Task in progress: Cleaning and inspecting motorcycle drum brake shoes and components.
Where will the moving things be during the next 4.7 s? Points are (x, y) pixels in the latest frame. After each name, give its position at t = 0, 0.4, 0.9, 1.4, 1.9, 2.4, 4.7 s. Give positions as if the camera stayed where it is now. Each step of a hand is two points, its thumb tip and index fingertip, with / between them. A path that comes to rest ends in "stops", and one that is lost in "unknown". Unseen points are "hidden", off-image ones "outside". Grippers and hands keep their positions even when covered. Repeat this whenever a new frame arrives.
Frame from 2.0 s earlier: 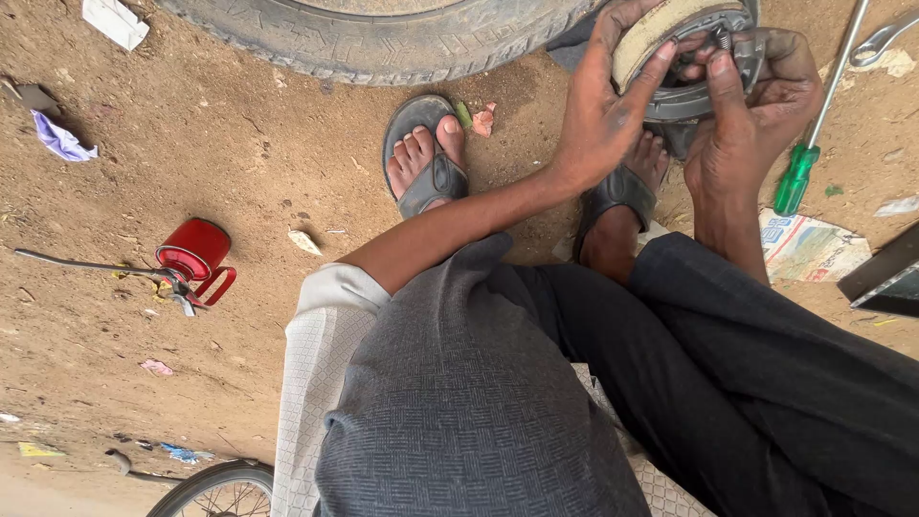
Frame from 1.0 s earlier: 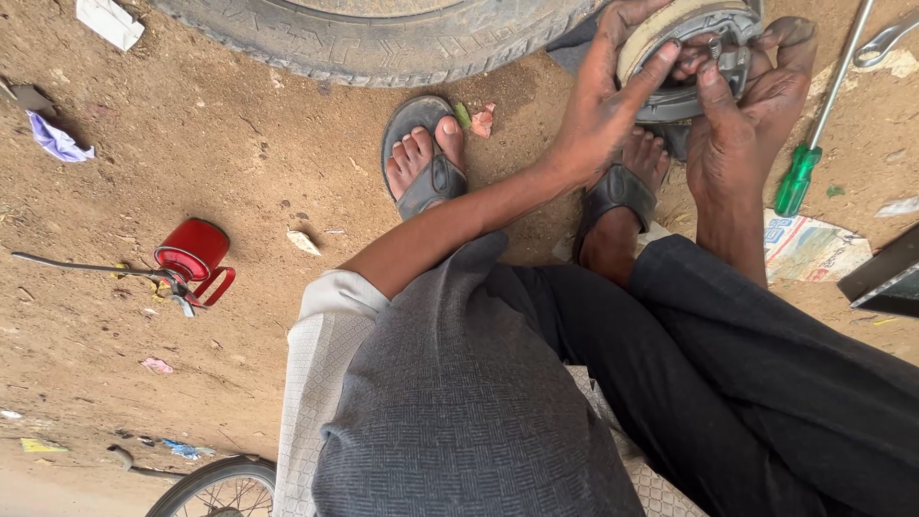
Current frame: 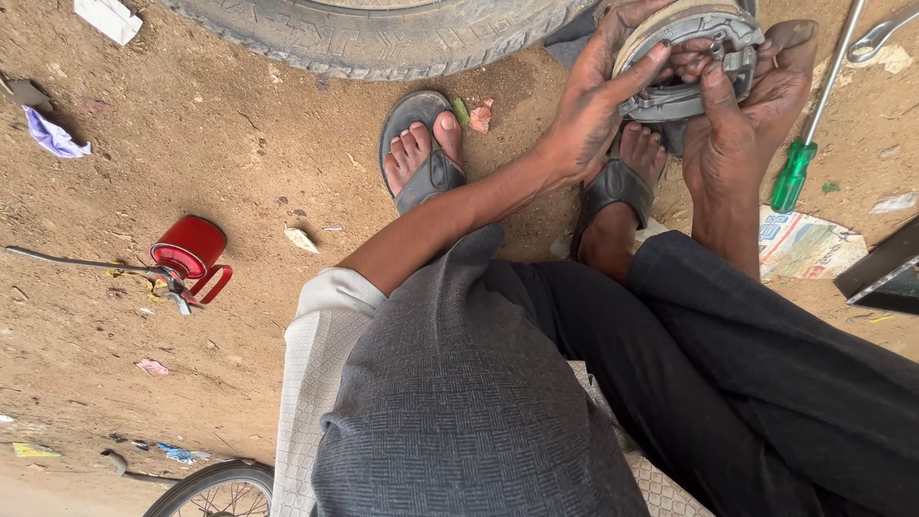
pair of spring-linked drum brake shoes: (688, 59) (687, 55) (688, 57) (704, 64) (705, 62) (697, 54) (679, 96)
left hand: (656, 58)/(667, 19) (657, 60)/(662, 19) (662, 63)/(664, 12) (672, 88)/(675, 31) (656, 65)/(672, 37) (647, 71)/(663, 3) (662, 78)/(661, 51)
right hand: (707, 70)/(748, 35) (701, 72)/(764, 43) (712, 67)/(782, 27) (740, 67)/(797, 35) (734, 59)/(788, 43) (734, 43)/(776, 38) (705, 83)/(717, 67)

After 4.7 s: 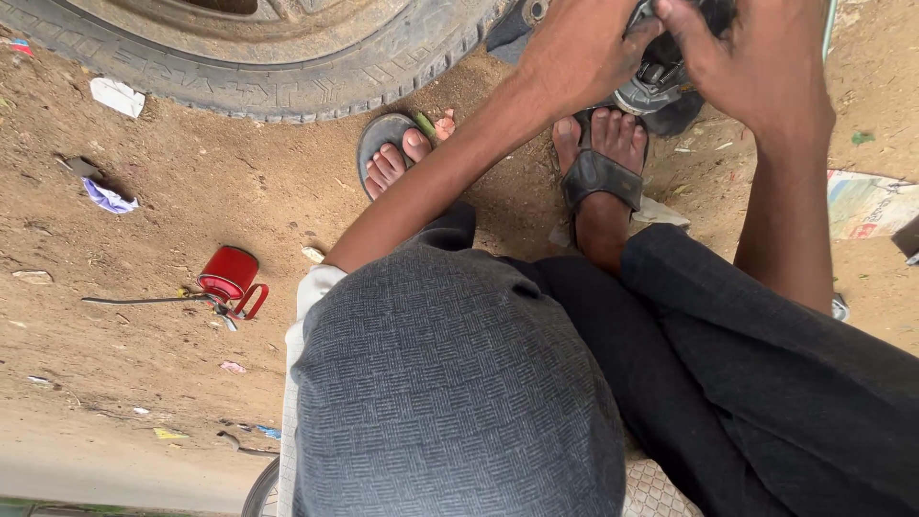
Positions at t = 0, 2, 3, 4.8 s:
pair of spring-linked drum brake shoes: (669, 46) (668, 48) (628, 48) (620, 46)
left hand: (650, 29)/outside (646, 4)/outside (602, 3)/outside (597, 6)/outside
right hand: (688, 28)/(702, 5) (692, 5)/outside (649, 10)/outside outside

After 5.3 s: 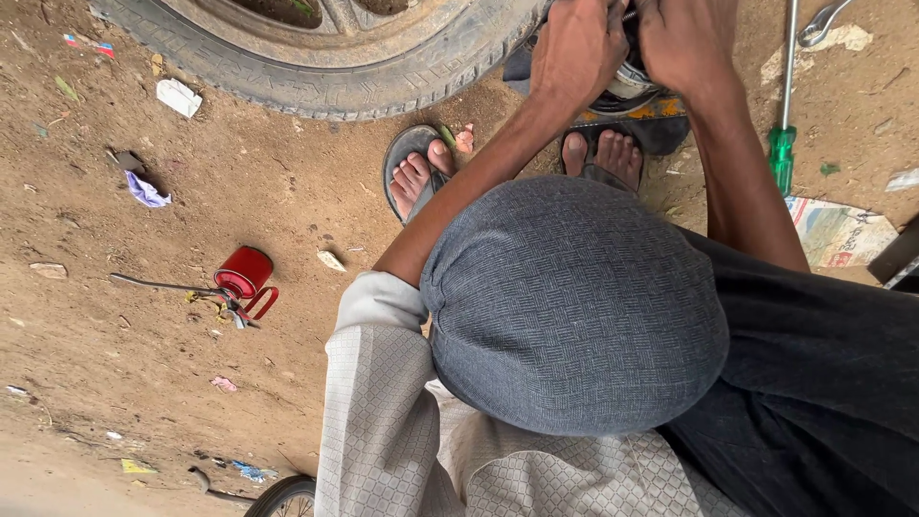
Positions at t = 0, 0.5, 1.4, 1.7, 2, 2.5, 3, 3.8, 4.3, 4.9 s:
pair of spring-linked drum brake shoes: (633, 50) (632, 54) (632, 26) (638, 22) (642, 18) (655, 30) (654, 20) (638, 47) (645, 46) (632, 56)
left hand: (617, 6)/(612, 2) (613, 15)/(607, 15) outside (608, 1)/outside (614, 16)/outside (606, 23)/outside (624, 8)/outside (630, 12)/outside (627, 15)/(624, 4) (609, 20)/(604, 4)

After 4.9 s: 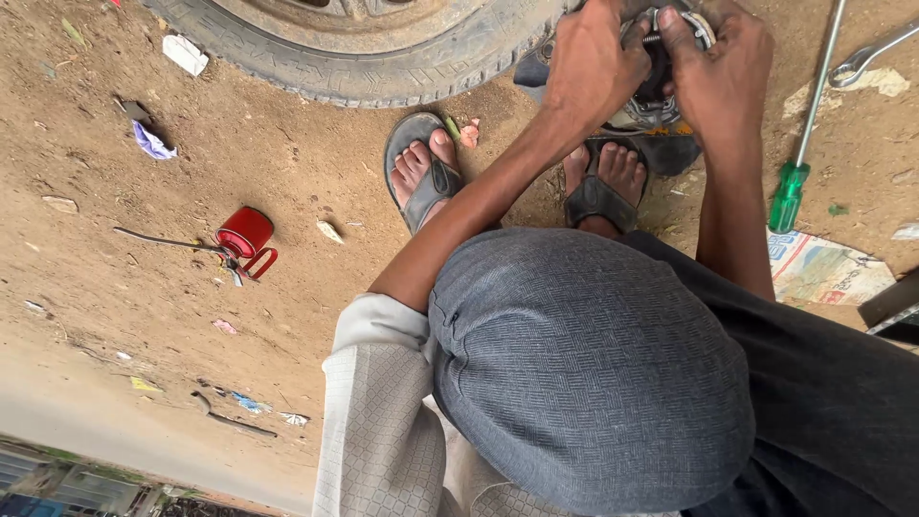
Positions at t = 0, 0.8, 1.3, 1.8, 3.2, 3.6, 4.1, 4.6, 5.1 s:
pair of spring-linked drum brake shoes: (655, 66) (660, 59) (660, 85) (649, 79) (656, 48) (658, 59) stops
left hand: (635, 25)/(632, 6) (626, 27)/(628, 11) (641, 51)/(627, 6) unknown
right hand: (669, 14)/(669, 17) (670, 10)/outside (677, 31)/(674, 14) (681, 26)/(654, 47) (655, 33)/(670, 5) (668, 42)/(672, 32) (666, 48)/(666, 44) (685, 34)/(681, 36) (681, 40)/(690, 42)

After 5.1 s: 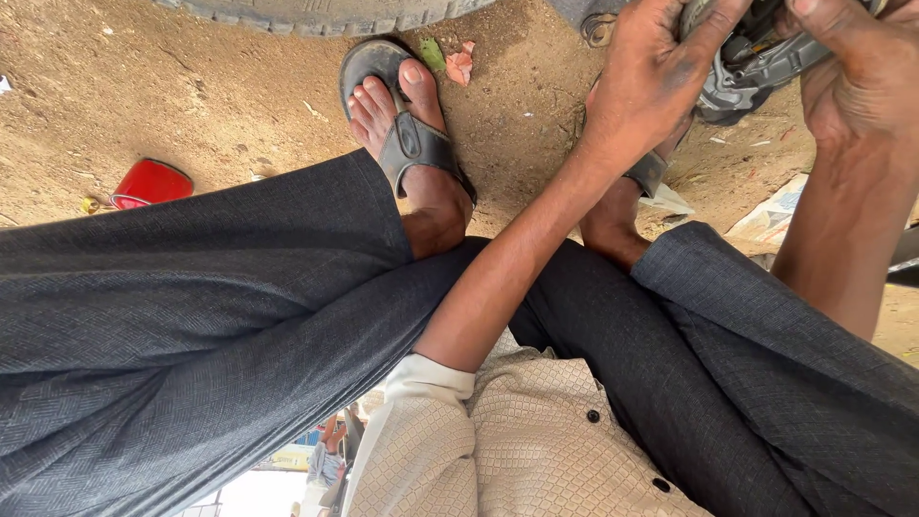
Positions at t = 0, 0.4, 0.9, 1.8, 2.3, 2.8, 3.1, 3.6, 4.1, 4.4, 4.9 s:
pair of spring-linked drum brake shoes: (768, 39) (770, 41) (790, 17) outside outside outside outside outside (815, 2) outside (803, 13)
left hand: (737, 8)/(738, 20) (733, 10)/(745, 8) outside outside outside outside outside outside outside outside outside
right hand: (806, 12)/(816, 17) (806, 9)/(804, 16) outside outside outside outside outside outside outside outside outside

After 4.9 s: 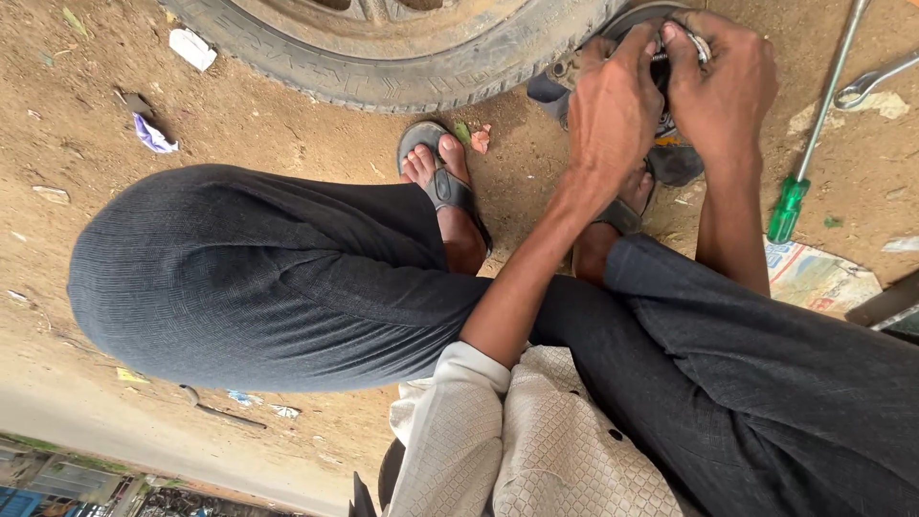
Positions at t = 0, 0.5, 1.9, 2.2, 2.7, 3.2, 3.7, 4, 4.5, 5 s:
pair of spring-linked drum brake shoes: (663, 78) (639, 126) (623, 42) (622, 42) (630, 64) (629, 93) (630, 95) (627, 101) (621, 66) (615, 48)
left hand: (647, 52)/(648, 23) (629, 104)/(620, 84) (599, 49)/(588, 23) (605, 44)/(592, 23) (604, 74)/(600, 29) (601, 69)/(604, 30) (604, 66)/(606, 42) (601, 85)/(596, 62) (605, 63)/(589, 20) (598, 56)/(591, 15)
right hand: (676, 35)/(673, 18) (660, 90)/(652, 82) (620, 40)/(622, 12) (614, 32)/(615, 9) (626, 42)/(628, 17) (619, 51)/(629, 36) (625, 56)/(625, 43) (627, 66)/(626, 60) (620, 41)/(624, 26) (626, 18)/(616, 5)

